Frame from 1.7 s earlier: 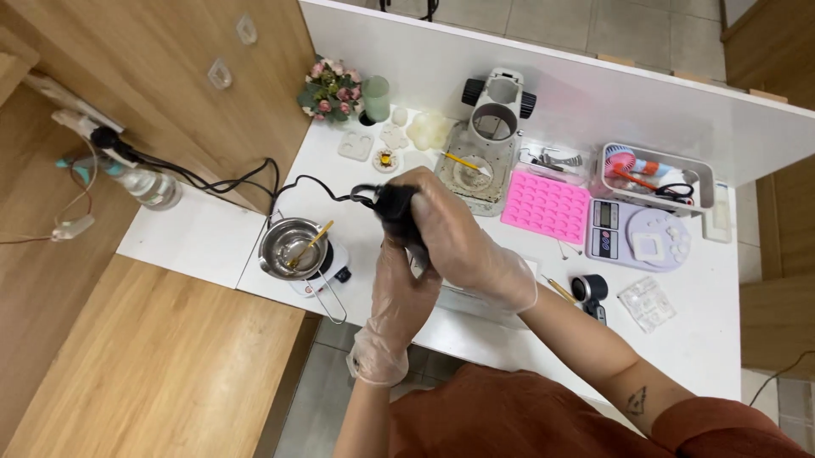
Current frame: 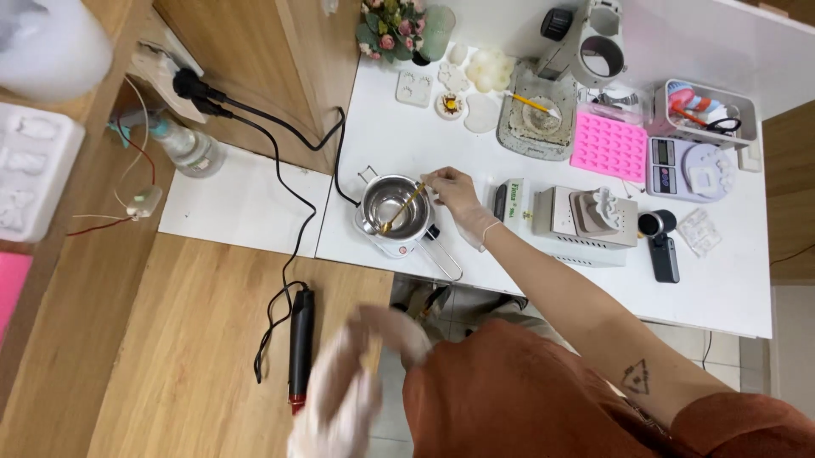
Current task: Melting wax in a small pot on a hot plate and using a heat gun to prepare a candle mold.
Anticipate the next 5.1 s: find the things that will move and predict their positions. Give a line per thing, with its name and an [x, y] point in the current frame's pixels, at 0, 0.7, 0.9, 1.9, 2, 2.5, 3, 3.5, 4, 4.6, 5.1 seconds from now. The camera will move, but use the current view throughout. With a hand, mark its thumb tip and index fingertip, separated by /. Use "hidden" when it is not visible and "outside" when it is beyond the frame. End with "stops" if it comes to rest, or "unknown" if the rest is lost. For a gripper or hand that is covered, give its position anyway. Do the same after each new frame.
small steel melting pot: [396, 210] [396, 210] [396, 210] [448, 207] [481, 198] [609, 187] [614, 186] [611, 179] stops
gold stirring spoon: [404, 207] [395, 206] [401, 208] [506, 167] [540, 158] [649, 154] [659, 149] stops
left hand: [347, 386]/[300, 377] [403, 298]/[406, 296] [417, 273]/[419, 274] [473, 241]/[481, 264] [502, 243]/[507, 267] [614, 249]/[610, 259] [616, 245]/[609, 256] [615, 242]/[607, 250] stops
right hand: [423, 176]/[429, 180] [418, 181]/[416, 181] [413, 191]/[409, 188] [541, 149]/[521, 151] [575, 141]/[552, 143] [683, 134]/[656, 137] [694, 127]/[667, 132] stops

